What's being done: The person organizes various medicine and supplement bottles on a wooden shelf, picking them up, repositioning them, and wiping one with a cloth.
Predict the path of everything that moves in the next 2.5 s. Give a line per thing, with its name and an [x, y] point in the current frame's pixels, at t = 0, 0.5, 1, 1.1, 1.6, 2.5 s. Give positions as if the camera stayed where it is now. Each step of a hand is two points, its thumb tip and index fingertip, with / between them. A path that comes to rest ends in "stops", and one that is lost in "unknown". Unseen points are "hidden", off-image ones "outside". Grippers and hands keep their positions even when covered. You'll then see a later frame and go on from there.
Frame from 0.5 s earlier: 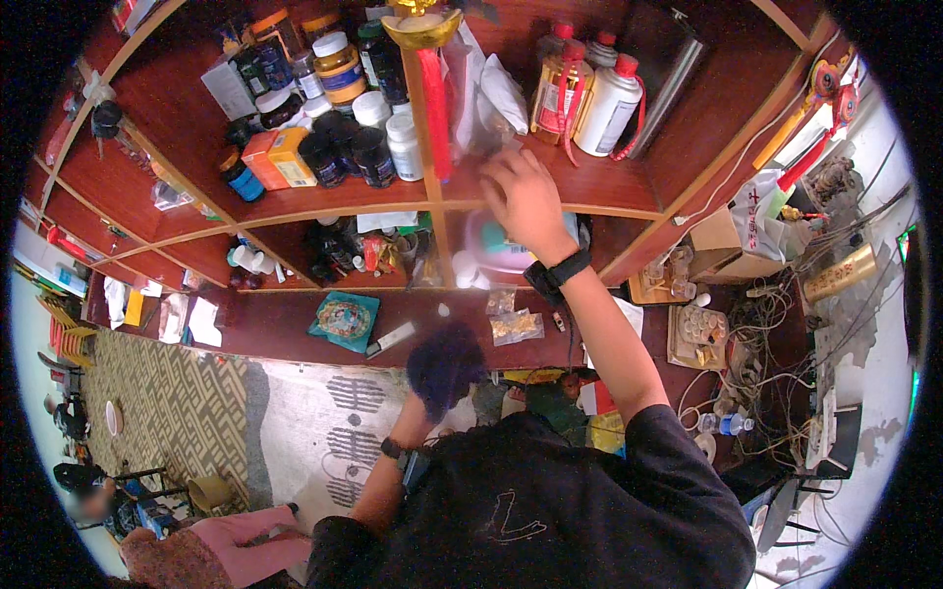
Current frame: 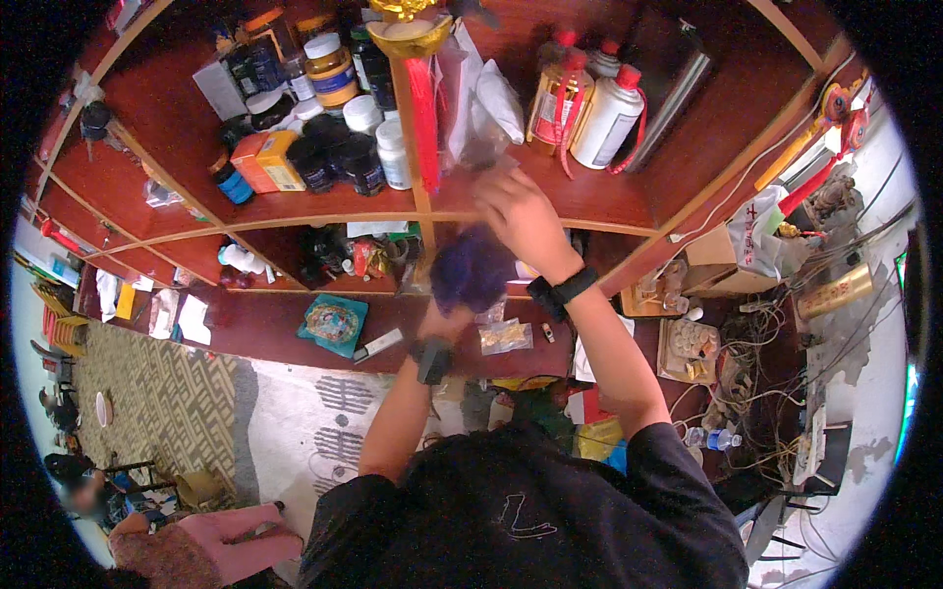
dark purple cloth: [470, 269] [473, 265] [468, 391] [463, 405] [453, 381] [446, 390]
left hand: [486, 280]/[487, 257] [467, 255]/[483, 243] [476, 394]/[481, 381] [474, 409]/[478, 393] [458, 381]/[466, 373] [442, 405]/[453, 395]
right hand: [485, 205]/[480, 191] [499, 256]/[481, 241] [474, 377]/[465, 373] [467, 380]/[459, 383] [467, 357]/[457, 354] [469, 327]/[458, 316]

